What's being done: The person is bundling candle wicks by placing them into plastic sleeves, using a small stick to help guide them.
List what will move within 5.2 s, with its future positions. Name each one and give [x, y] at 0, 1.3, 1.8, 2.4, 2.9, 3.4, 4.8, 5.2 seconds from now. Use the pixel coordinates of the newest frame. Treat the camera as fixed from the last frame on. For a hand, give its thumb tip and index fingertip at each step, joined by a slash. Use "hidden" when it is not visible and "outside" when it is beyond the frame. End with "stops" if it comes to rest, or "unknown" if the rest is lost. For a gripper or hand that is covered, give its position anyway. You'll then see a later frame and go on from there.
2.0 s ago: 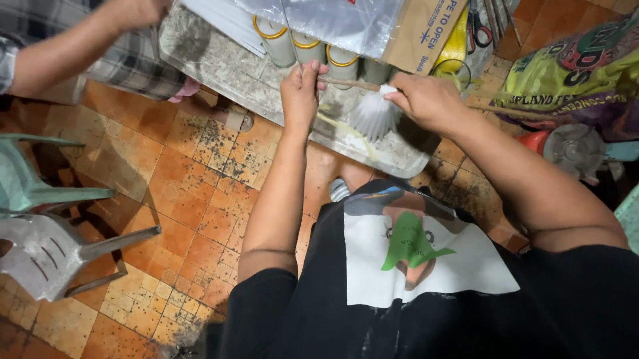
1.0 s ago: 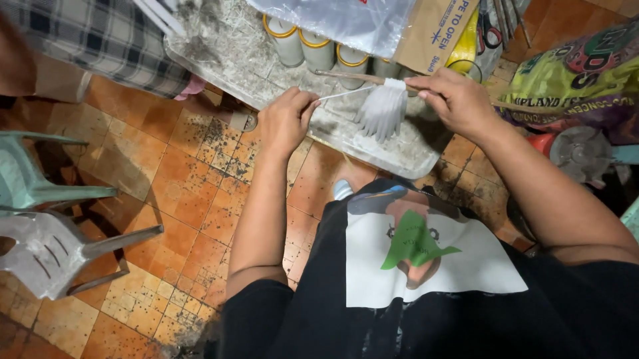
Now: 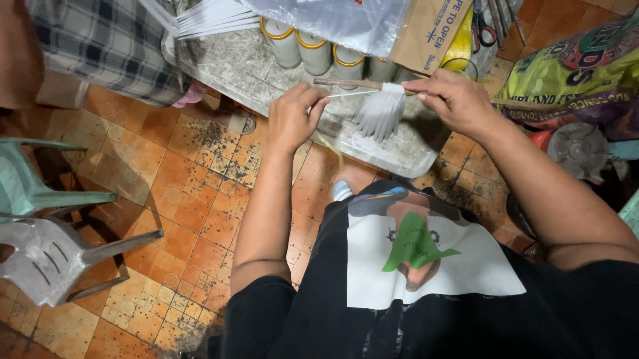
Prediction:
long wooden stick: [429, 91] [446, 99] [451, 96] [505, 88] [501, 88] [504, 94] [482, 84] [477, 79]
long white threading needle: [353, 94] [352, 84] [362, 84] [392, 80] [407, 69] [408, 71] [342, 84] [351, 82]
left hand: [327, 101]/[327, 98] [330, 85]/[331, 86] [353, 91]/[356, 88] [362, 103]/[361, 100] [369, 94]/[373, 90] [371, 95]/[373, 95] [315, 88]/[314, 88] [328, 85]/[328, 86]
right hand: [421, 94]/[409, 85] [416, 97]/[405, 87] [413, 93]/[400, 79] [435, 88]/[425, 74] [441, 93]/[419, 76] [418, 82]/[444, 97] [430, 81]/[409, 75] [426, 81]/[405, 74]

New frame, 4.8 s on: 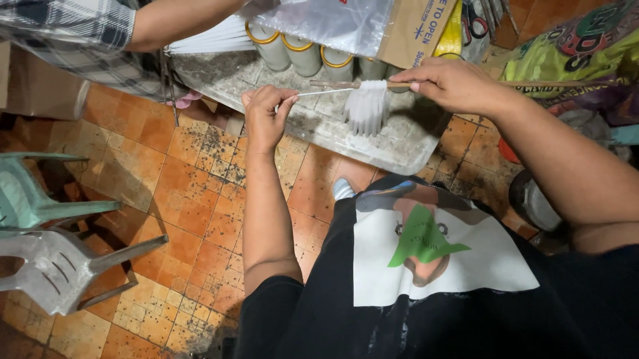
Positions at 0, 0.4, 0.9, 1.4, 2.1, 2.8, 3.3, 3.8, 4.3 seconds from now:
bundle of thin white candles: [367, 109] [366, 107] [368, 106] [365, 106] [360, 107] [363, 96] [368, 99] [365, 102] [365, 97]
long wooden stick: [464, 86] [460, 81] [459, 77] [459, 79] [481, 90] [485, 130] [459, 127] [432, 124] [467, 82]
long white threading needle: [326, 92] [334, 90] [346, 89] [351, 86] [356, 78] [362, 67] [379, 57] [371, 64] [366, 60]
yellow tying string: hidden hidden [321, 145] [341, 155] [369, 170] [379, 158] [387, 150] hidden hidden
left hand: [299, 98]/[298, 97] [311, 94]/[312, 95] [323, 96]/[323, 91] [328, 95]/[327, 94] [335, 106]/[336, 102] [342, 90]/[343, 86] [351, 84]/[352, 80] [348, 94]/[349, 91] [343, 85]/[343, 81]
right hand: [412, 85]/[392, 79] [408, 85]/[388, 78] [405, 81]/[385, 79] [400, 82]/[378, 79] [398, 87]/[415, 87] [452, 118]/[442, 110] [403, 119]/[395, 84] [394, 109]/[380, 93] [427, 85]/[412, 68]

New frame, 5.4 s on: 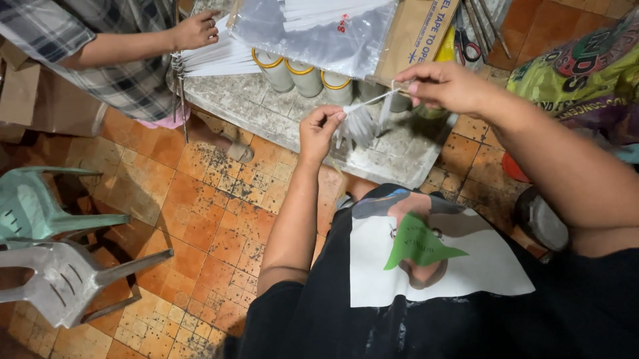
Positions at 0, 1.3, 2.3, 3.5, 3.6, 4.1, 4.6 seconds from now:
bundle of thin white candles: [359, 126] [352, 120] [359, 111] [364, 106] [365, 107] [369, 122] [367, 123]
long wooden stick: [449, 94] [462, 100] hidden hidden hidden hidden hidden
long white threading needle: [371, 101] [340, 92] [342, 93] [370, 72] [375, 74] [388, 95] [387, 98]
yellow tying string: [340, 179] [346, 182] [364, 168] [356, 152] [351, 155] [337, 151] [332, 104]
left hand: [342, 114]/[342, 109] [325, 108]/[315, 99] [333, 108]/[326, 103] [347, 92]/[344, 87] [349, 91]/[345, 84] [360, 80]/[358, 80] [305, 84]/[303, 84]
right hand: [409, 92]/[394, 84] [463, 96]/[466, 77] outside [444, 102]/[421, 100] [401, 106]/[385, 73] [352, 99]/[346, 101] [361, 90]/[352, 90]

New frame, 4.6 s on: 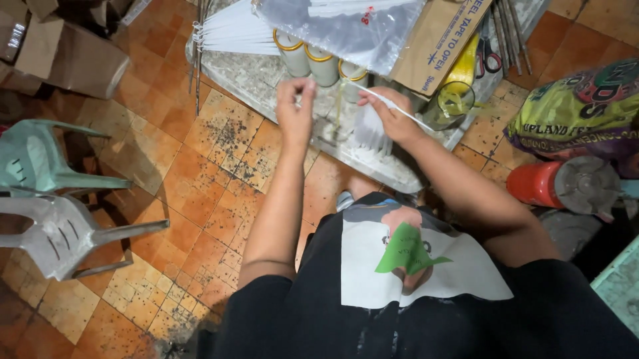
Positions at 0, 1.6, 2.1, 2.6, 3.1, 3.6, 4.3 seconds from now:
long white threading needle: [394, 107] [466, 147] [494, 159] hidden hidden hidden hidden
yellow tying string: [339, 105] [390, 102] [409, 115] [420, 116] [419, 124] [401, 87] [382, 84]
left hand: [316, 81]/[314, 81] [490, 155]/[491, 162] [531, 175]/[533, 183] [332, 84]/[331, 83] [342, 118]/[344, 109] [368, 78]/[371, 72] [385, 74]/[389, 65]
right hand: [370, 95]/[362, 93] [366, 95]/[368, 62] [362, 92]/[361, 69] [367, 88]/[358, 77] [369, 90]/[366, 64] [410, 65]/[386, 56] [373, 84]/[371, 98]

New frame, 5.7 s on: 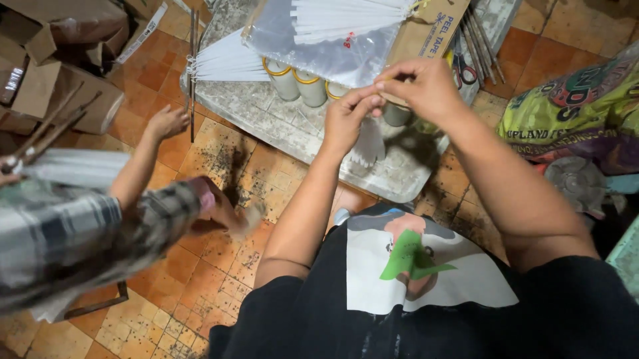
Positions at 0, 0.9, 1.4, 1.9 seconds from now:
yellow tying string: [389, 97] [385, 115] [375, 102] [375, 95]
left hand: [378, 100]/[381, 86] [392, 107]/[396, 103] [371, 94]/[367, 92] [374, 98]/[373, 96]
right hand: [378, 85]/[377, 81] [381, 101]/[379, 105] [379, 98]/[380, 93] [378, 93]/[378, 91]

